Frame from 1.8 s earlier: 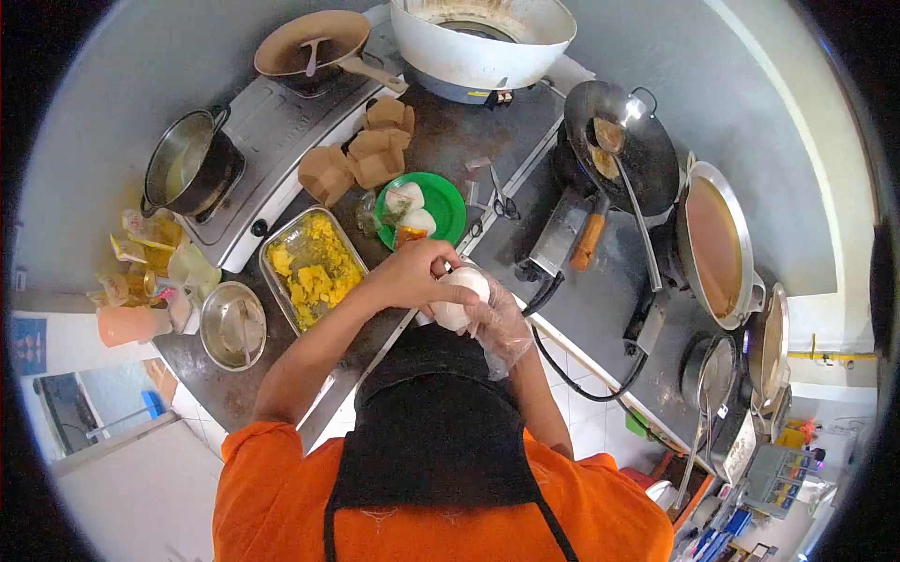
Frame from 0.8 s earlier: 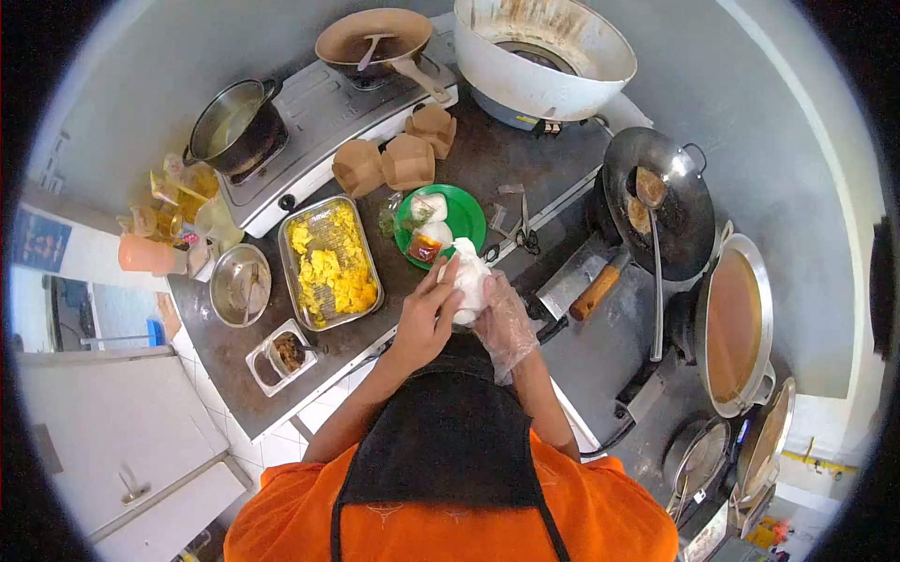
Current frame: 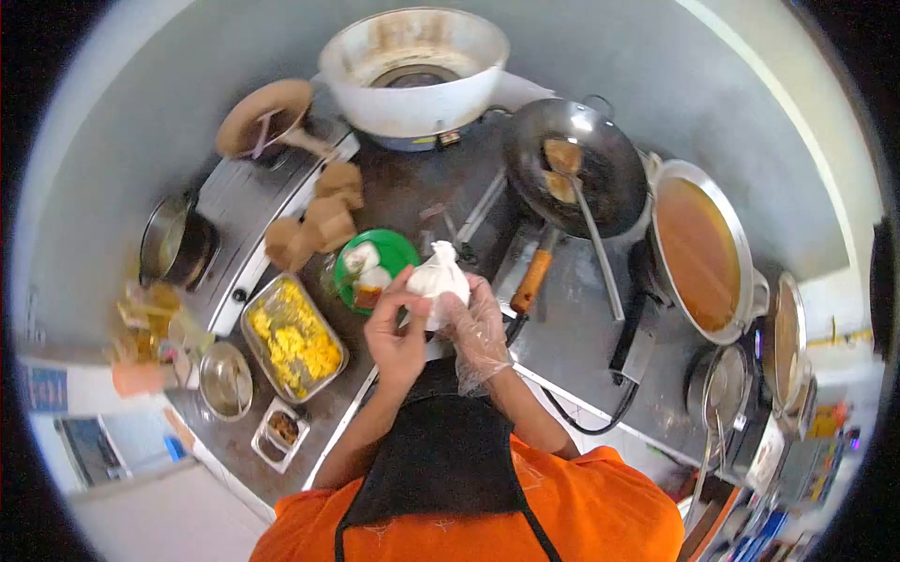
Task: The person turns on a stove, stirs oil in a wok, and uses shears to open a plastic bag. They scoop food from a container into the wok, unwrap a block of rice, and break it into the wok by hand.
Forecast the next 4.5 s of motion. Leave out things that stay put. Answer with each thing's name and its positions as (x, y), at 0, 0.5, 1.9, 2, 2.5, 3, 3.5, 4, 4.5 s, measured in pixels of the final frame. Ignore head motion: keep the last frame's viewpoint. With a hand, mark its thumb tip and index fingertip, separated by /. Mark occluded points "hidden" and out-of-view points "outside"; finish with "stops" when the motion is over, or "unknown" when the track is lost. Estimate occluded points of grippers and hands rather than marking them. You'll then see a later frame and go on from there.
white rice block: (439, 287) (504, 185) (561, 181) stops
white plastic wrapper: (439, 281) (499, 170) (442, 222) (433, 222) (430, 229) stops
white rice block: (374, 280) (374, 280) (374, 280) (374, 280) (371, 277) (373, 287) (406, 318) (417, 328) (400, 328)
white plastic wrapper: (374, 280) (374, 280) (374, 280) (374, 280) (371, 277) (373, 287) (405, 315) (412, 325) (397, 326)
left hand: (427, 303)/(423, 297) (483, 151)/(491, 158) (352, 367)/(361, 368) (350, 369)/(361, 370) (386, 328)/(370, 303) (350, 280)/(376, 281) (380, 304)/(405, 294) (401, 310)/(424, 300) (373, 304)/(404, 296)
right hand: (444, 297)/(450, 280) (551, 190)/(527, 172) (428, 245)/(435, 223) (419, 244)/(425, 229) (363, 294)/(384, 282) (376, 305)/(387, 281) (404, 332)/(414, 321) (427, 340)/(428, 315) (459, 352)/(457, 338)

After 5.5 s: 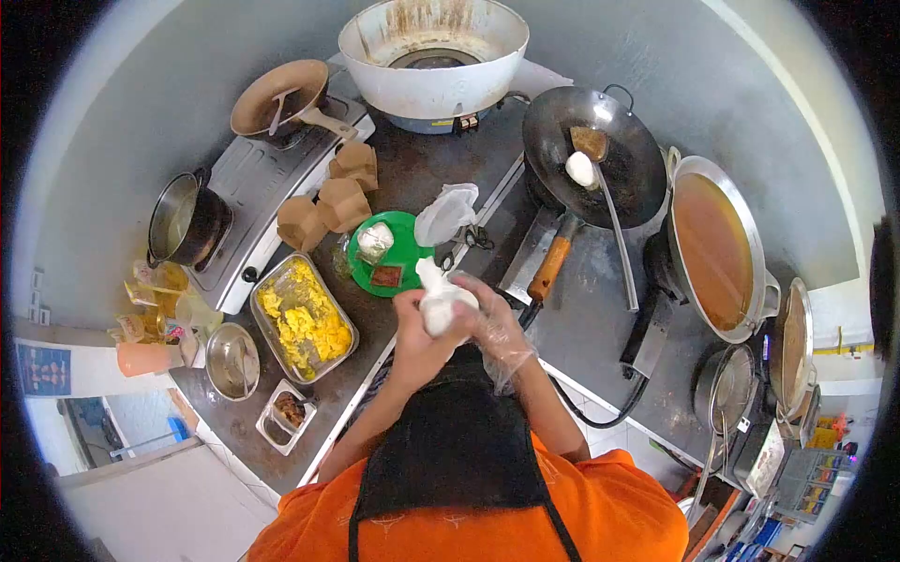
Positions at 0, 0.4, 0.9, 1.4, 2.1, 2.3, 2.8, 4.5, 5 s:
white rice block: (444, 308) (441, 307) (435, 306) (444, 292) (578, 229) (618, 179) (627, 127) (574, 155) (574, 155)
white plastic wrapper: (442, 299) (435, 299) (432, 301) (444, 279) (592, 210) (630, 163) (433, 229) (331, 242) (326, 248)
left hand: (432, 301)/(433, 287) (414, 294)/(432, 288) (407, 290)/(423, 284) (399, 272)/(437, 264) (576, 155)/(571, 143) (633, 111)/(628, 100) (334, 225)/(339, 222) (317, 258)/(317, 260) (297, 274)/(308, 273)
right hand: (458, 302)/(454, 282) (446, 319)/(458, 276) (474, 290)/(474, 295) (494, 276)/(489, 272) (599, 209)/(576, 182) (629, 184)/(611, 158) (637, 120)/(629, 114) (605, 130)/(609, 123) (613, 178)/(621, 182)

